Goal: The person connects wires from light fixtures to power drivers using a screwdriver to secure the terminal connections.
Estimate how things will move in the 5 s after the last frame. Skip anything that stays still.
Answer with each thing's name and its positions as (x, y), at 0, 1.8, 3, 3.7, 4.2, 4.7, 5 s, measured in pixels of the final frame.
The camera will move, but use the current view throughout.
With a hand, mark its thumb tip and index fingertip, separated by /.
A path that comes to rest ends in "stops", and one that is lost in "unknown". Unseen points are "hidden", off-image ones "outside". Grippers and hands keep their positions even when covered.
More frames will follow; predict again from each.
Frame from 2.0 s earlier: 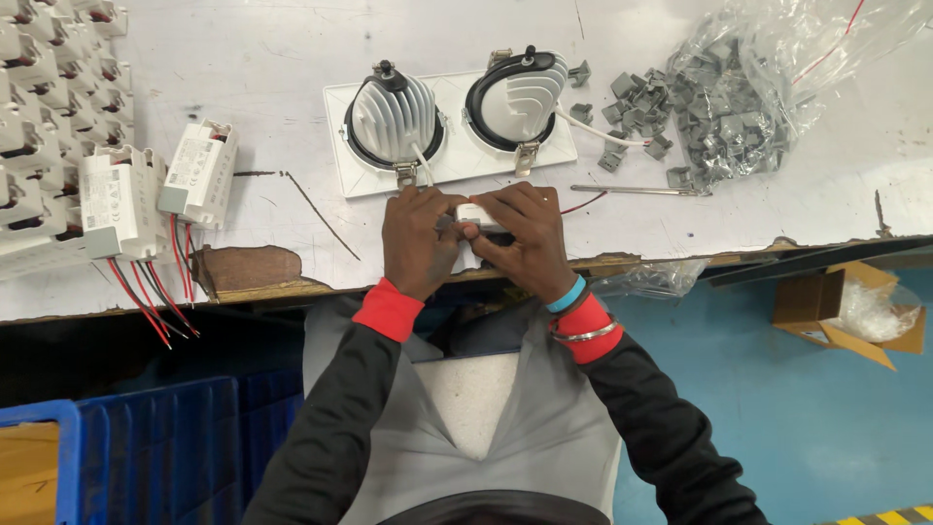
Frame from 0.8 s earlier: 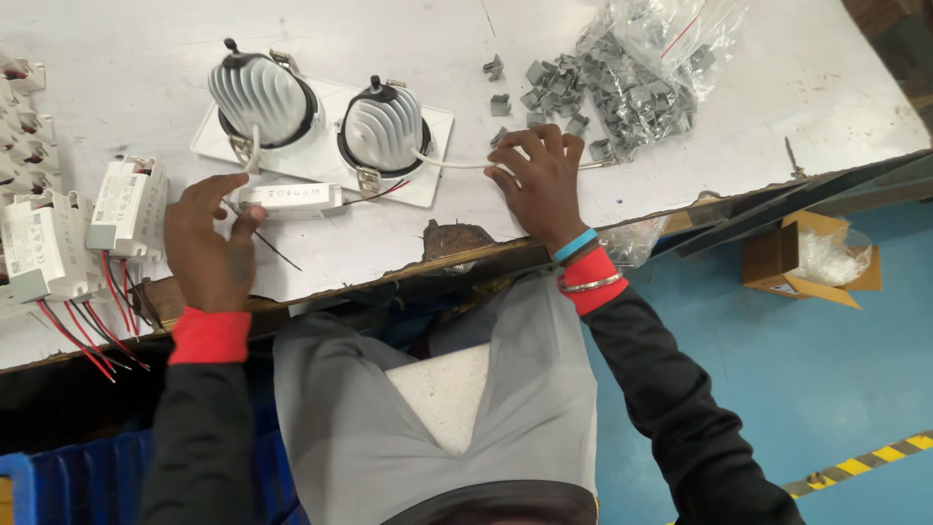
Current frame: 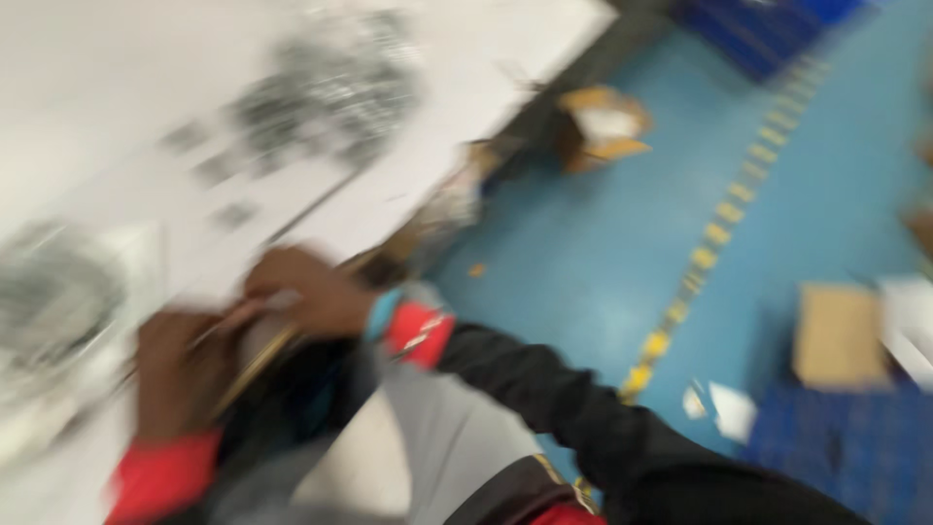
white twin-spotlight fixture: (22, 299) hidden outside stops
right hand: (262, 314)/(247, 297) (374, 275)/(381, 278) (146, 315)/(166, 319) (167, 308)/(200, 320) (150, 330)/(152, 324) (161, 336)/(154, 317) (146, 340)/(154, 338)

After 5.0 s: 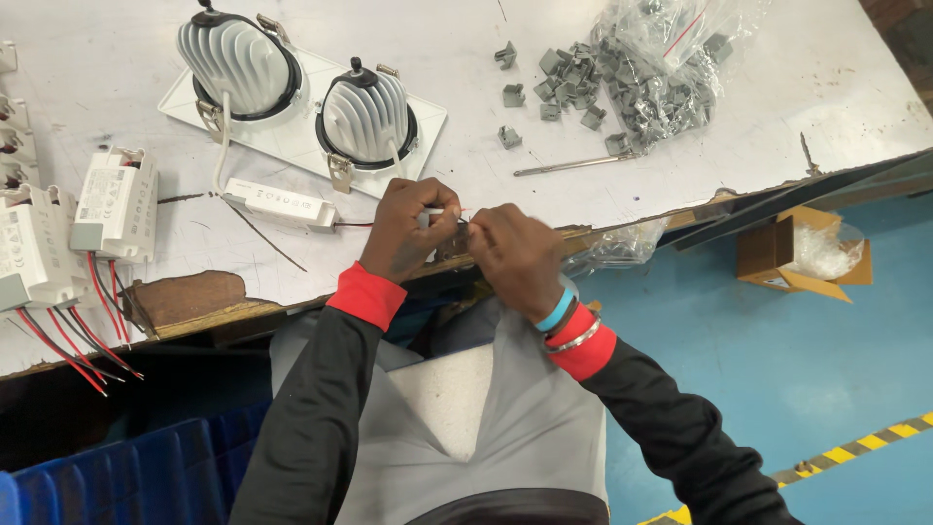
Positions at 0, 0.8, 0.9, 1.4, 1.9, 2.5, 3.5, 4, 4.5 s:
white LED driver with wires: (112, 201) (112, 201) (112, 201) (112, 201) (112, 201) (112, 201) (112, 201) (162, 215) (481, 147)
left hand: (454, 213)/(450, 213) (455, 215)/(451, 213) (455, 216)/(451, 215) (454, 211)/(451, 210) (453, 212)/(450, 211) (451, 212)/(447, 213) (471, 200)/(464, 186) (454, 194)/(452, 187) (438, 196)/(437, 191)
right hand: (477, 223)/(480, 225) (476, 228)/(478, 233) (477, 224)/(474, 235) (477, 234)/(482, 235) (489, 229)/(488, 235) (484, 223)/(475, 236) (233, 194)/(172, 164) (204, 214)/(131, 180) (469, 164)/(504, 110)

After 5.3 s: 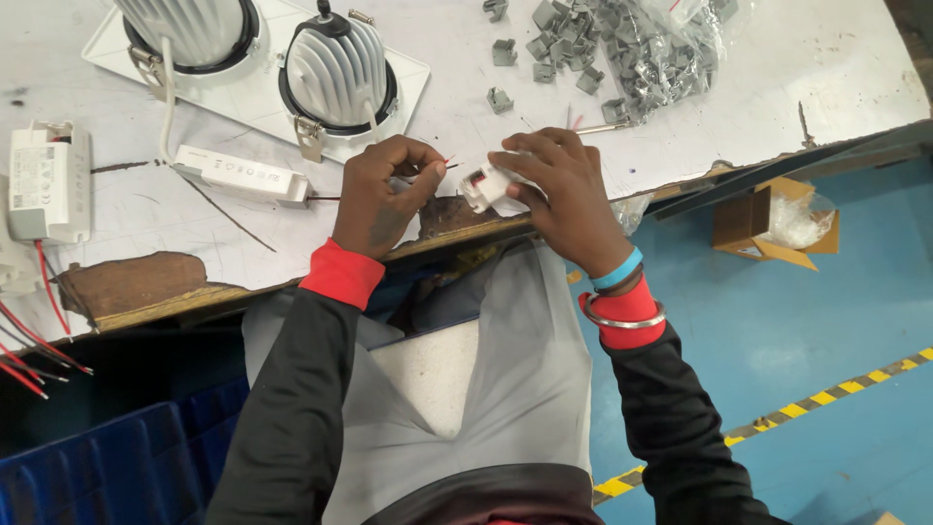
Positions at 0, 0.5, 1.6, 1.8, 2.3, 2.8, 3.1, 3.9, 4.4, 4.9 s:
slim metal screwdriver: (598, 128) (598, 128) (598, 128) (552, 142) (591, 73) (569, 76) (570, 82) (570, 91) (572, 91) (511, 99)
left hand: (440, 167)/(435, 167) (445, 171)/(441, 173) (433, 165)/(426, 155) (436, 168)/(431, 156) (439, 171)/(435, 158) (443, 167)/(434, 154) (448, 168)/(440, 156) (454, 181)/(451, 178) (453, 166)/(450, 159) (440, 124)/(435, 129)
right hand: (508, 189)/(491, 154) (461, 179)/(471, 175) (530, 145)/(525, 124) (545, 146)/(540, 135) (730, 1)/(623, 65) (682, 19)/(595, 95) (684, 32)/(592, 102) (684, 11)/(599, 104) (684, 13)/(601, 100) (566, 10)/(535, 107)

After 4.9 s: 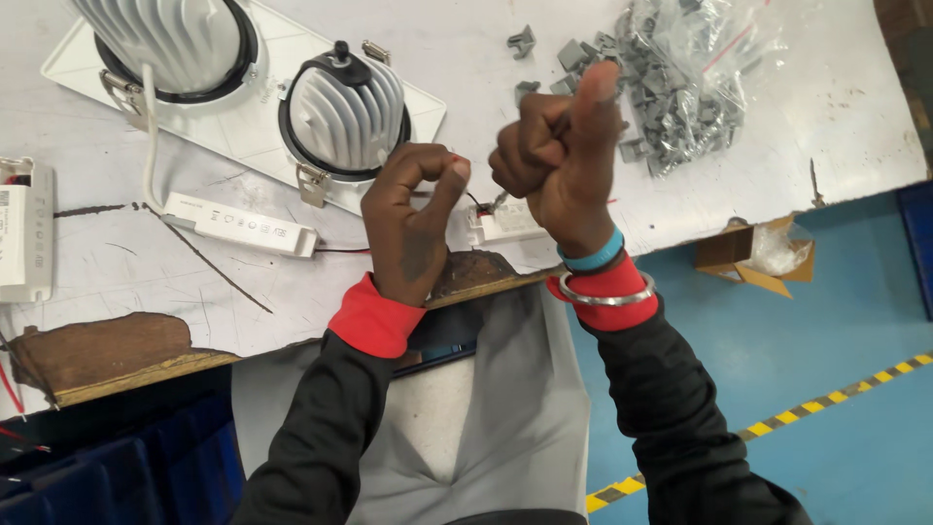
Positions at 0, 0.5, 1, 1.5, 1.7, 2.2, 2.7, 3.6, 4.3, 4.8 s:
white LED driver with wires: (510, 220) (510, 220) (510, 220) (510, 220) (510, 220) (510, 220) (510, 220) (510, 220) (500, 218) (497, 177)
slim metal screwdriver: (542, 146) (557, 145) (557, 140) (558, 134) (554, 135) (551, 132) (619, 210) stops
small gray plastic terminal cap: hidden hidden hidden hidden hidden hidden (492, 153) (507, 184) (483, 198) (475, 167)
left hand: (466, 173)/(459, 175) (476, 207)/(470, 190) (461, 229)/(466, 206) (462, 233)/(466, 209) (461, 237)/(467, 208) (459, 230)/(471, 200) (445, 240)/(466, 221) (450, 225)/(453, 212) (444, 225)/(451, 213) (436, 201)/(442, 179)
right hand: (628, 76)/(572, 163) (652, 72)/(588, 158) (658, 68)/(591, 150) (659, 74)/(592, 157) (655, 76)/(588, 156) (652, 67)/(581, 146) (495, 164)/(492, 158) (523, 199)/(491, 182) (474, 232)/(473, 197) (467, 196)/(482, 179)

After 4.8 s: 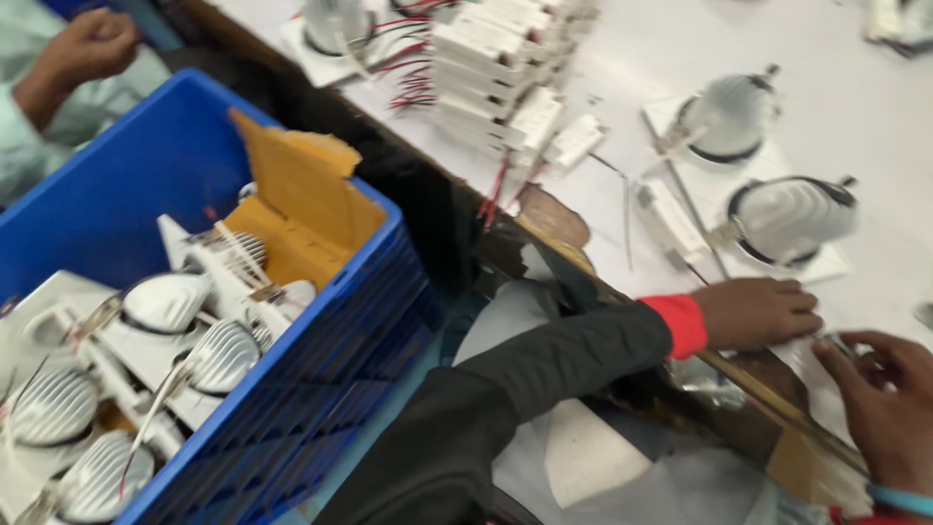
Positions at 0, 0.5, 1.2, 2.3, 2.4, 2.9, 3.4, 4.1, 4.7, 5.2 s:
white LED driver with wires: (860, 362) (853, 382) (862, 381) (859, 378) (860, 376) (847, 380) (854, 379) (855, 377) (850, 383) (858, 381)
small gray plastic terminal cap: (837, 344) (841, 349) (848, 358) (823, 357) (824, 356) (811, 361) stops
left hand: (784, 335)/(806, 326) (781, 348)/(789, 346) (807, 343)/(819, 337) (831, 376)/(849, 345) (825, 382)/(851, 347) (818, 378)/(831, 351) (820, 366)/(837, 351) (830, 349)/(828, 341) (797, 361)/(827, 348) (800, 372)/(840, 345)
right hand: (819, 351)/(844, 351) (833, 375)/(858, 367) (853, 365)/(866, 356) (822, 379)/(891, 362) (825, 378)/(879, 359) (814, 385)/(859, 367) (827, 383)/(866, 365) (831, 374)/(865, 355) (818, 380)/(858, 358) (820, 383)/(864, 355)

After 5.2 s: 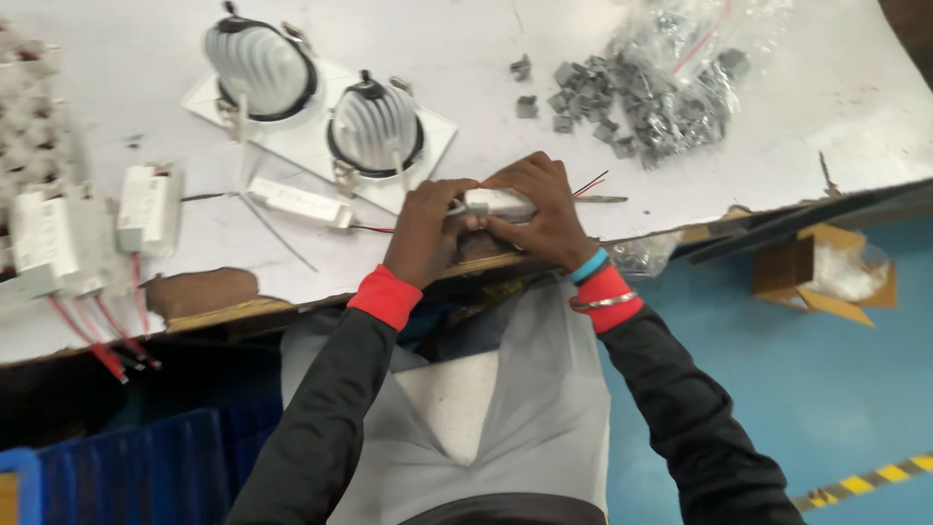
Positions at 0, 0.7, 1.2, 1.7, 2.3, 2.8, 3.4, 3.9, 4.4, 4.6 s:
white twin-spotlight fixture: (321, 114) (321, 114) (321, 114) (321, 114) (336, 107) (371, 82) outside outside hidden hidden
white LED driver with wires: (299, 203) (299, 203) (299, 203) (254, 65) (256, 31) hidden hidden hidden hidden hidden
white LED driver with wires: (500, 204) (281, 56) (327, 83) (327, 85) (327, 85) (357, 59) outside outside hidden hidden
small gray plastic terminal cap: (477, 207) (318, 101) (318, 111) (306, 106) (306, 106) (351, 85) outside hidden hidden hidden
left hand: (476, 225)/(475, 186) (293, 92)/(276, 62) (319, 128)/(294, 101) (281, 124)/(255, 84) (284, 30)/outside (313, 53)/(302, 7) outside (56, 210)/outside outside outside
right hand: (489, 224)/(488, 182) (438, 184)/(443, 157) (441, 194)/(441, 175) (441, 197)/(441, 181) (442, 195)/(442, 178) (437, 202)/(439, 159) (438, 198)/(440, 173) (441, 203)/(439, 186) unknown

